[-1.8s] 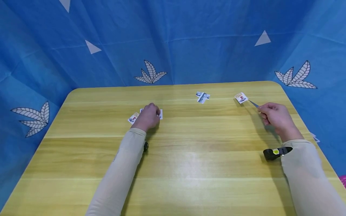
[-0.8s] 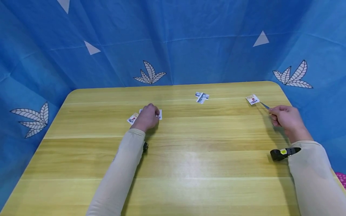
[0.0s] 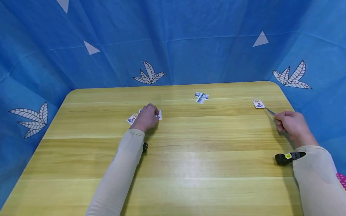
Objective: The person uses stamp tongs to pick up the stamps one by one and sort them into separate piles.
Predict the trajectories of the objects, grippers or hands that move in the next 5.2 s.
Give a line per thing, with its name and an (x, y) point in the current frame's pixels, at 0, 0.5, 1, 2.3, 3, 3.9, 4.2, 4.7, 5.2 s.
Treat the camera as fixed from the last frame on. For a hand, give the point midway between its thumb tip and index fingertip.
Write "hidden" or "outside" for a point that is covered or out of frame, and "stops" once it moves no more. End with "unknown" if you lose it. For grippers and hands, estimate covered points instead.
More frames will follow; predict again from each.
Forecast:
metal stamp tongs: (272, 112) (271, 113) (255, 112) (201, 113) (190, 115) (176, 117) (173, 118) (169, 119) (168, 120)
right hand: (273, 117) (273, 118) (257, 116) (205, 117) (194, 118) (180, 120) (177, 121) (174, 122) (173, 122)

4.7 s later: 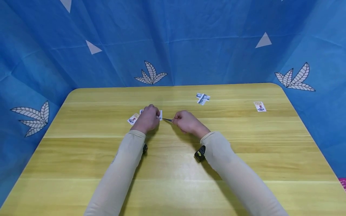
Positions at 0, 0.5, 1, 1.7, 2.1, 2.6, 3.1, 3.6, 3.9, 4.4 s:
metal stamp tongs: (170, 120) (169, 120) (169, 120) (172, 119) (178, 118) (186, 118) (192, 117) (196, 117) (197, 117) (203, 117)
white and orange portrait stamp: (160, 115) (160, 115) (160, 115) (161, 114) (167, 113) (175, 112) (180, 112) (184, 111) (186, 111) (191, 110)
left hand: (160, 117) (160, 117) (160, 117) (158, 117) (154, 116) (148, 120) stops
right hand: (174, 123) (174, 123) (173, 123) (176, 122) (182, 121) (190, 120) (195, 120) (200, 120) (201, 120) (207, 120)

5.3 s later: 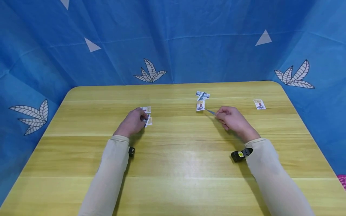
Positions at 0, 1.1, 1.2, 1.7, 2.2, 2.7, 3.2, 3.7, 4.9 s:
metal stamp tongs: (213, 113) (233, 106) (235, 107) (246, 105) (254, 106) (260, 108) (261, 111) (253, 110) (220, 117)
white and orange portrait stamp: (201, 106) (221, 97) (223, 97) (235, 96) (245, 96) (253, 98) (252, 101) stops
right hand: (216, 115) (236, 110) (238, 110) (249, 108) (257, 109) (261, 111) (262, 116) (255, 114) (224, 121)

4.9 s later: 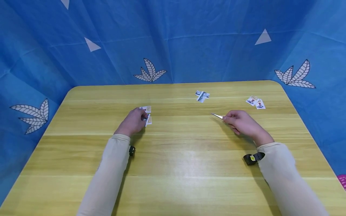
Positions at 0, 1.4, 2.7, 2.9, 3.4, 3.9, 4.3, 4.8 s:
metal stamp tongs: (220, 116) (189, 116) (167, 119) (165, 119) (159, 121) (157, 121) stops
right hand: (224, 121) (193, 118) (172, 122) (170, 122) (165, 124) (163, 124) stops

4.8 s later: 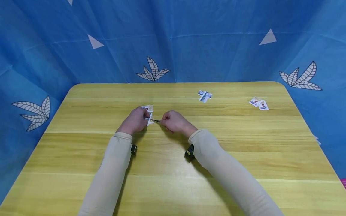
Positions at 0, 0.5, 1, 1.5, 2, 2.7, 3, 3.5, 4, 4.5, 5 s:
metal stamp tongs: (157, 121) (157, 121) (157, 121) (164, 118) (173, 117) (179, 117) (182, 116) (188, 112) (195, 109) (201, 107) (211, 103)
long blue landscape stamp: (149, 119) (149, 119) (149, 119) (153, 117) (161, 115) (167, 114) (170, 113) (177, 108) (184, 104) (190, 101) (201, 96)
right hand: (163, 123) (162, 123) (161, 124) (169, 121) (178, 120) (183, 120) (185, 119) (192, 115) (198, 113) (204, 110) (212, 106)

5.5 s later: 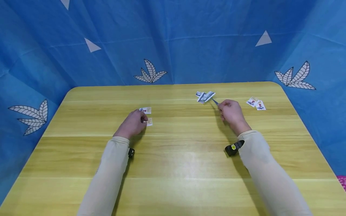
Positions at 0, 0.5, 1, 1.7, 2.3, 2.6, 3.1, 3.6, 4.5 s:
metal stamp tongs: (217, 103) (219, 105) (219, 105) (218, 106) (217, 107) (213, 110) (201, 113) (192, 116) (177, 120)
right hand: (219, 107) (221, 108) (222, 109) (221, 109) (220, 111) (216, 114) (205, 117) (197, 119) (182, 122)

